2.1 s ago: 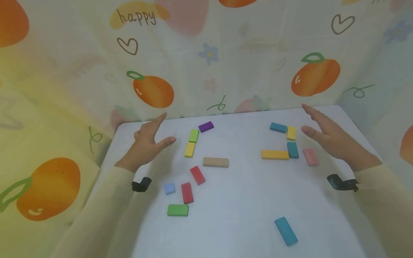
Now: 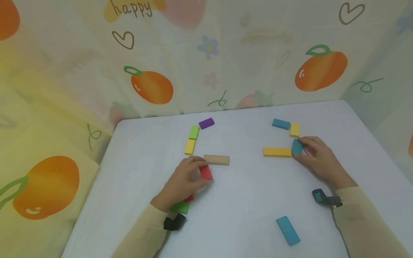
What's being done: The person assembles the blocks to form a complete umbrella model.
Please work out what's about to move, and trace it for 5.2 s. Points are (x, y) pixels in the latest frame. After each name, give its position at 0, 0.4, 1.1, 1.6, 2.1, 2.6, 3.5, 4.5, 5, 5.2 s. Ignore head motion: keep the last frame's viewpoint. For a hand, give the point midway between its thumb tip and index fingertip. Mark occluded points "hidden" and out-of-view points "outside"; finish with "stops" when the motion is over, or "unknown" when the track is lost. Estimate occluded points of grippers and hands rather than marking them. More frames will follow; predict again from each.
red block: (205, 172) (229, 179) (243, 189) stops
teal block: (297, 147) (295, 143) (257, 156) (243, 161) (241, 165) stops
left hand: (205, 172) (228, 179) (243, 189) (241, 191) (240, 189) (241, 187) stops
right hand: (290, 148) (288, 144) (251, 157) (237, 158) (237, 162) (237, 163) (236, 163) (244, 161) (261, 193) (269, 208)

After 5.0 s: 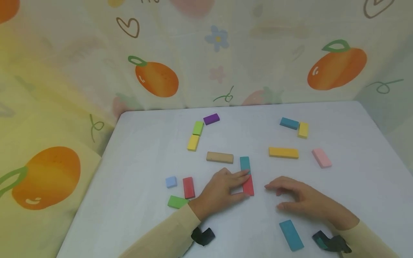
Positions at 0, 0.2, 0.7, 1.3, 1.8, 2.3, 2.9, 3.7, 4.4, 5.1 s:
blue block: (292, 235) (292, 235) (292, 235) (283, 208) (265, 182) (257, 163) (250, 151) (245, 150) stops
right hand: (266, 195) (274, 212) (282, 227) (274, 207) (259, 182) (252, 164) (247, 148) (240, 146) stops

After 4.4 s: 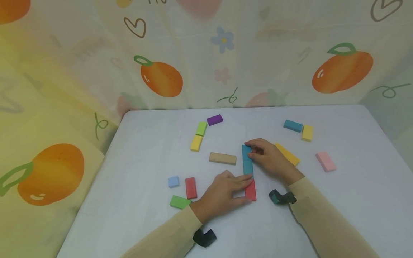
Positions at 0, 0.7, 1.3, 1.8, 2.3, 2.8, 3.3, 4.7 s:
long tan wooden block: (223, 158) (223, 158) (223, 158) (223, 158) (225, 159) (225, 154) (228, 146) (233, 144)
left hand: (249, 189) (249, 189) (249, 189) (239, 175) (217, 158) (218, 154) (223, 146) (227, 144)

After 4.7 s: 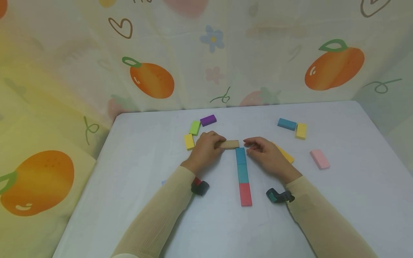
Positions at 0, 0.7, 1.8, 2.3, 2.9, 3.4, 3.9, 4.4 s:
long yellow block: (285, 154) hidden (267, 142) (255, 141) stops
left hand: (221, 144) (222, 144) (217, 145) (216, 145) (216, 145) (216, 145) (216, 144) (190, 138)
right hand: (242, 146) (249, 141) (263, 142) (250, 142) (245, 144) stops

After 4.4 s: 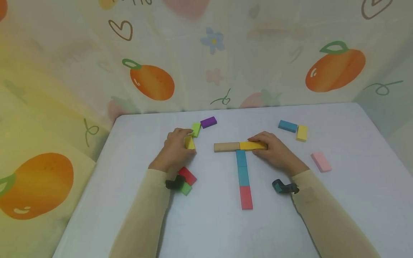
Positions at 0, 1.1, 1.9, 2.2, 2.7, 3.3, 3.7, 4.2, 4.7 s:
small yellow block: (190, 143) (205, 142) (210, 141) stops
left hand: (191, 140) (203, 144) (206, 143) (206, 143) (200, 132) (205, 122) (209, 122) (213, 123) (214, 124)

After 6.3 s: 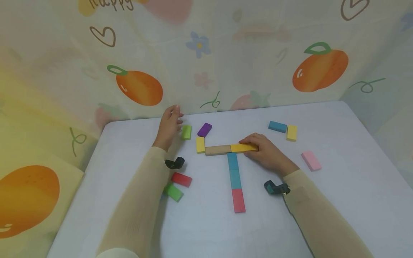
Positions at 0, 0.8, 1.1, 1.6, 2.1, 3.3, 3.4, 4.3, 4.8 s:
lime green block: (187, 133) (185, 128) (187, 126) (201, 114) (214, 114) (221, 119) stops
left hand: (176, 106) (182, 127) (182, 125) (198, 114) (210, 115) (216, 120) stops

